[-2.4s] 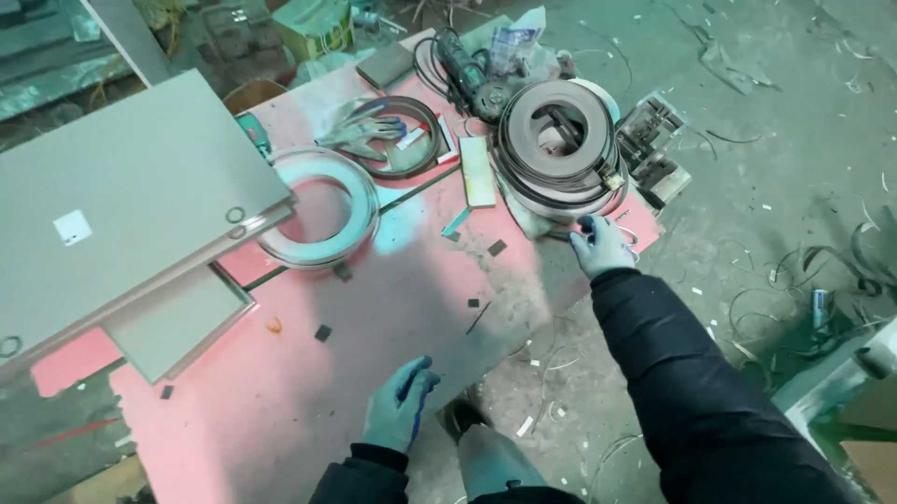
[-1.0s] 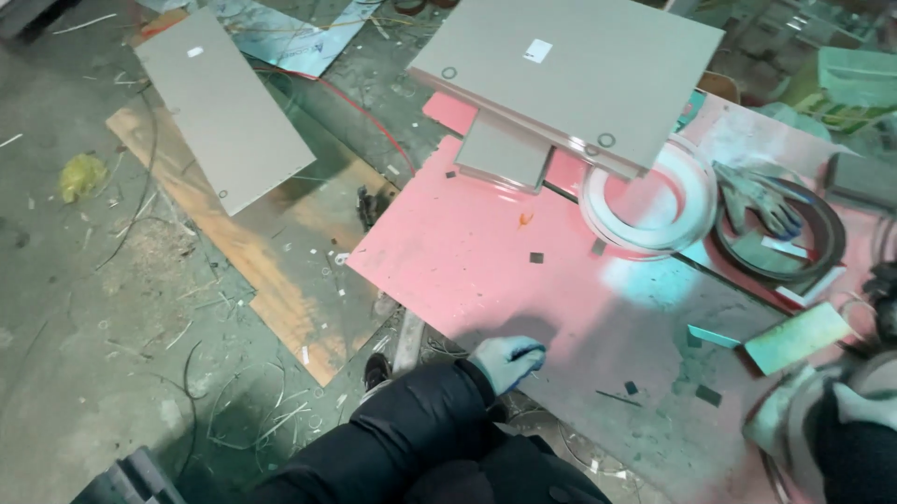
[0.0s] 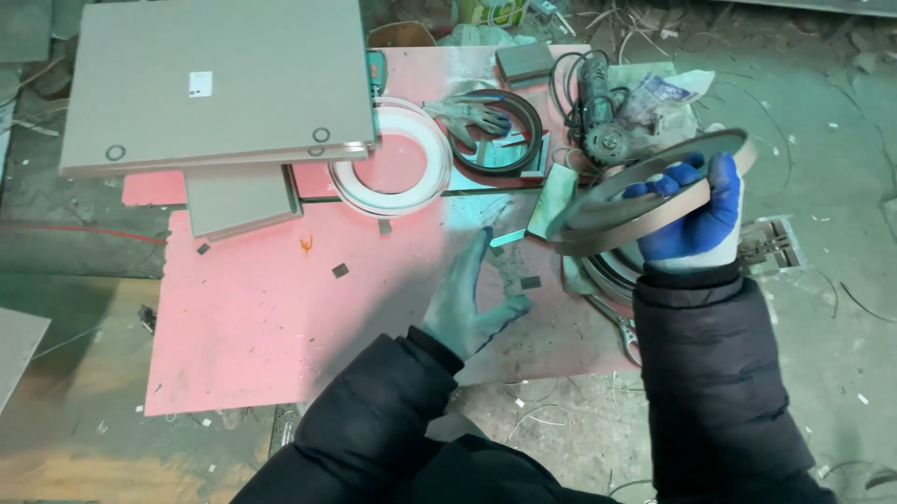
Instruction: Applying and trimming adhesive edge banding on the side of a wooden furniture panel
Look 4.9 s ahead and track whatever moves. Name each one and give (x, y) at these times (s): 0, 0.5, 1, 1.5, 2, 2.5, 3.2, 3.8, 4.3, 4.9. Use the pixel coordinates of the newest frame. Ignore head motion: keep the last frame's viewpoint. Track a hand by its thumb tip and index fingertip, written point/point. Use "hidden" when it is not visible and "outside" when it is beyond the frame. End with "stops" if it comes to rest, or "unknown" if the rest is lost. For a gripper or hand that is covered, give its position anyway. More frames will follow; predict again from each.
gray edge banding roll: (648, 193) (402, 307) (315, 331) (244, 387) (195, 410) outside outside outside outside (62, 298)
left hand: (525, 299)/(486, 229) (416, 347)/(382, 294) (340, 366)/(324, 338) (273, 412)/(252, 406) (222, 417)/(224, 354) outside outside outside outside (36, 449)/(35, 452)
right hand: (719, 161)/(697, 177) (444, 247)/(430, 265) (326, 290)/(326, 309) (333, 348)/(318, 291) (279, 399)/(284, 385) outside/(147, 485) outside outside (40, 342)/(55, 317) (85, 302)/(99, 279)

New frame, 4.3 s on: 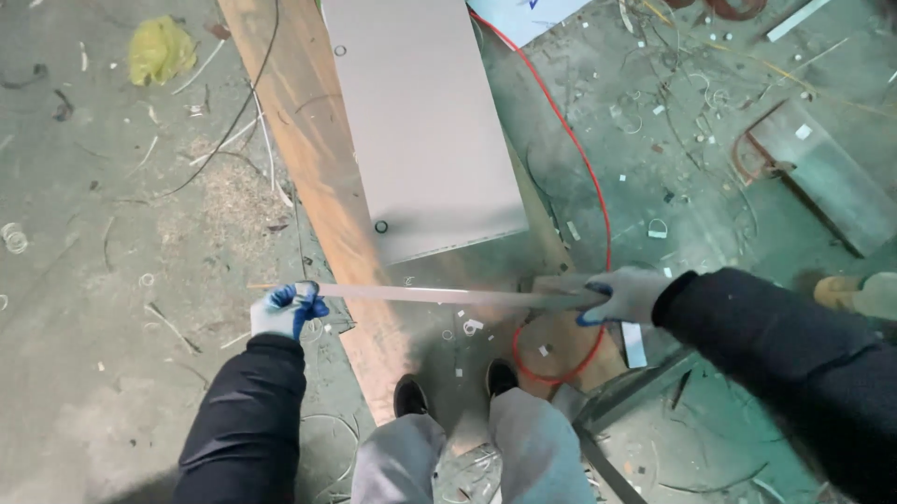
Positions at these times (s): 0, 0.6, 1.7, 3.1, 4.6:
gray edge banding roll: (577, 297) (559, 218) (674, 192) outside outside
left hand: (319, 283)/(325, 299) (382, 265)/(377, 264) (342, 305)/(353, 306) outside outside
right hand: (577, 325)/(583, 291) (545, 234)/(566, 223) (637, 237)/(681, 210) outside outside

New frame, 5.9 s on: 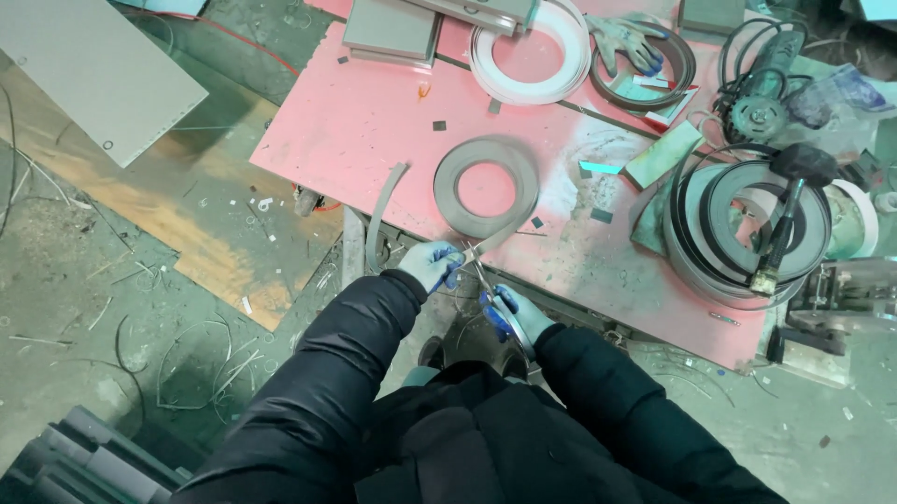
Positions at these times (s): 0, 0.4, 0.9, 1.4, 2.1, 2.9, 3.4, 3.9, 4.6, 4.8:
cut edge banding strip: hidden hidden hidden hidden (379, 222) (377, 215) (514, 221) (342, 222) (134, 168) (158, 190)
metal scissors: (493, 297) (486, 286) (479, 283) (473, 279) (475, 278) (719, 323) (778, 330) hidden hidden hidden
left hand: (460, 256)/(462, 268) (458, 249)/(460, 255) (455, 252)/(456, 258) (456, 255)/(457, 261) (454, 254)/(457, 260) (394, 272)/(404, 270) (500, 325)/(508, 320) (243, 319)/(253, 317) (12, 240)/(46, 237) (75, 240)/(83, 244)
right hand: (495, 287)/(492, 303) (486, 275)/(483, 286) (484, 263)/(476, 286) (480, 263)/(475, 281) (489, 273)/(489, 285) (718, 339)/(726, 325) (549, 315)/(521, 310) (374, 182)/(368, 194) (194, 97)/(188, 125) (221, 147)/(220, 137)

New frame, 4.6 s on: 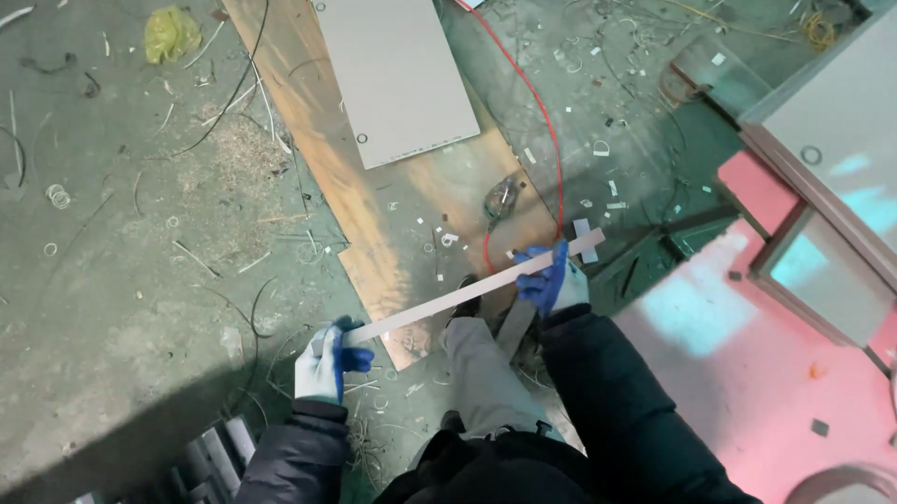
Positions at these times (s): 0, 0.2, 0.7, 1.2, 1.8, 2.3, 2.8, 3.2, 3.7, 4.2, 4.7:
cut edge banding strip: (469, 291) (430, 260) (419, 230) (401, 216) (382, 200) (394, 194) (397, 191) (419, 191) (483, 172) (493, 157) (498, 163)
glue spray gun: (502, 197) (502, 197) (502, 197) (502, 197) (506, 208) (504, 246) (487, 253) (504, 253) (513, 249) (493, 241) (490, 232)
red air hose: (549, 126) (549, 126) (549, 126) (549, 126) (527, 177) (512, 169) (513, 182) (520, 172) (521, 164) (514, 179) (524, 181)
left hand: (335, 328)/(354, 323) (341, 284)/(342, 285) (363, 233)/(366, 234) unknown
right hand: (562, 240)/(528, 251) (502, 237)/(507, 226) (485, 215)/(484, 215) (489, 239)/(518, 226) (513, 206)/(522, 201) (510, 234)/(516, 225) (516, 236)/(526, 231) (516, 244)/(531, 235) (522, 232)/(524, 239) (506, 227)/(512, 234) (503, 215)/(510, 222)

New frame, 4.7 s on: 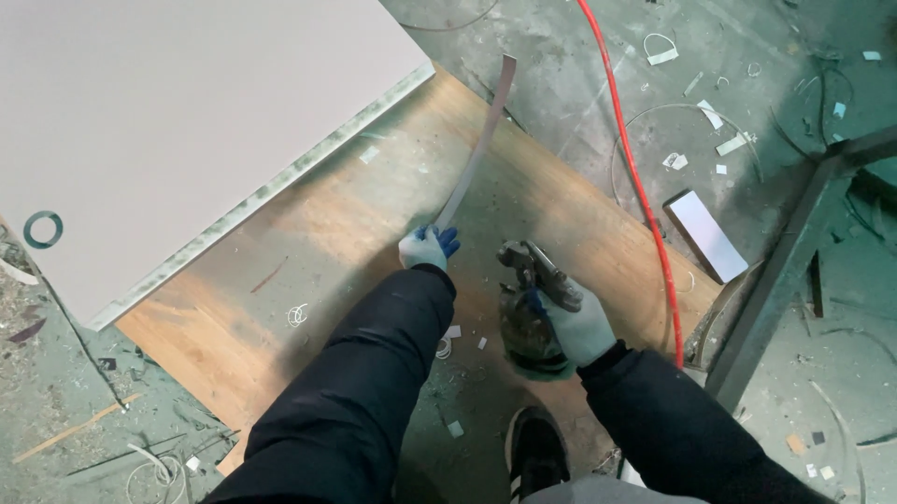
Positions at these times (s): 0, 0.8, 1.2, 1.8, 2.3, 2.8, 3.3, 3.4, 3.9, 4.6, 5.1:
cut edge banding strip: (481, 147) (467, 173) (461, 181) (463, 185) (461, 184) (469, 172) (462, 185) (474, 169) (467, 172) (475, 159) (472, 162)
glue spray gun: (535, 308) (529, 295) (524, 298) (520, 311) (522, 311) (538, 294) (544, 288) (532, 302) (549, 283) (542, 286) (558, 266)
red air hose: (634, 175) (633, 159) (632, 161) (633, 159) (632, 160) (639, 159) (642, 160) (638, 159) (640, 156) (637, 142) (642, 143)
left hand: (434, 227)/(440, 226) (426, 245)/(427, 245) (422, 252)/(427, 252) (414, 248)/(423, 253) (415, 247)/(423, 253) (412, 248)/(420, 251) (415, 247)/(422, 251) (415, 248)/(421, 251) (408, 248)/(415, 253) (393, 253)/(403, 261) (388, 257)/(398, 265)
right hand: (555, 264)/(571, 270) (542, 254)/(560, 258) (535, 257)/(554, 260) (531, 275)/(550, 275) (532, 274)/(551, 273) (539, 263)/(558, 261) (542, 262)/(562, 259) (537, 269)/(557, 266) (543, 257)/(562, 252) (534, 253)/(553, 247) (538, 240)/(555, 233)

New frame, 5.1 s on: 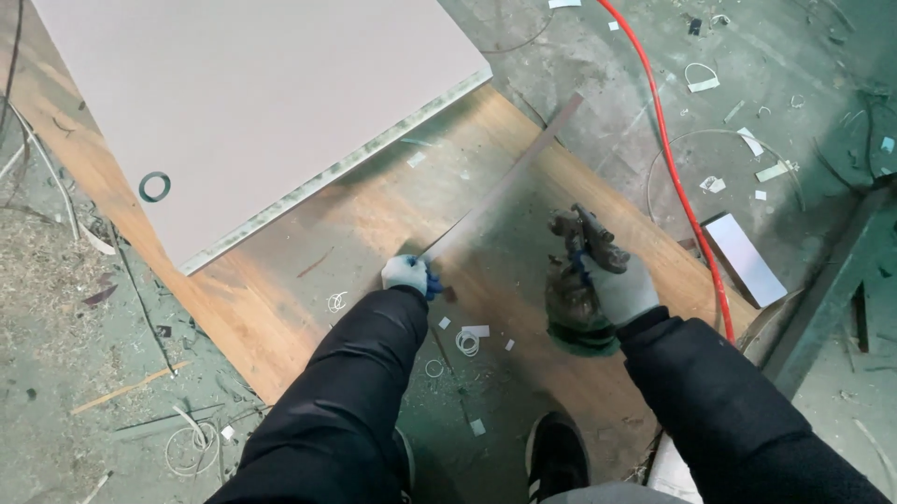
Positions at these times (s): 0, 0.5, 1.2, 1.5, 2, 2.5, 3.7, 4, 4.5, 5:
cut edge banding strip: (506, 176) (497, 188) (497, 186) (481, 198) (492, 186) (484, 190) (478, 195) (479, 195) (474, 195) (469, 196)
glue spray gun: (583, 280) (579, 278) (594, 272) (556, 302) (592, 271) (592, 273) (586, 274) (616, 260) (619, 251) (592, 262)
red air hose: (673, 168) (672, 168) (673, 169) (668, 171) (671, 169) (672, 169) (670, 147) stops
left hand: (419, 259)/(428, 268) (418, 261)/(426, 269) (414, 259)/(421, 268) (414, 258)/(421, 266) (405, 257)/(409, 264) (397, 259)/(404, 268) (389, 254)/(397, 262) (387, 253)/(394, 260) (378, 256)/(386, 264) (376, 256)/(385, 265)
right hand: (564, 254)/(582, 249) (571, 250)/(588, 247) (583, 237)/(601, 235) (558, 255)/(582, 256) (570, 236)/(593, 222) (571, 240)/(590, 230) (569, 230)/(587, 224) (602, 222)/(630, 203) (625, 205)/(640, 204) (582, 224)/(601, 222)

